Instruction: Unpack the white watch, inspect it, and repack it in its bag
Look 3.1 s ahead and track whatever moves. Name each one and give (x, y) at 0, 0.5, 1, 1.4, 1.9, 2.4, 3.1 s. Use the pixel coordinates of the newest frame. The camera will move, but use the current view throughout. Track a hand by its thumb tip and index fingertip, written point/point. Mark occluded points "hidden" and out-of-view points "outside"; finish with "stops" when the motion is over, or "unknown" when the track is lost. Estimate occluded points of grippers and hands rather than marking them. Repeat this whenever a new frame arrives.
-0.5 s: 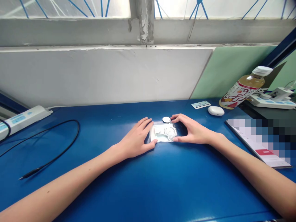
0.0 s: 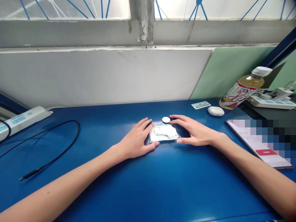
clear plastic bag with white watch inside: (165, 133) (164, 126) (163, 132) stops
left hand: (159, 144)/(155, 125) (156, 141)/(152, 115) (156, 141)/(156, 125) stops
right hand: (176, 143)/(169, 123) (176, 124)/(174, 124) (173, 138)/(167, 125) (169, 138)/(165, 122) (176, 131)/(163, 125) (176, 132)/(172, 133) (173, 136)/(170, 130)

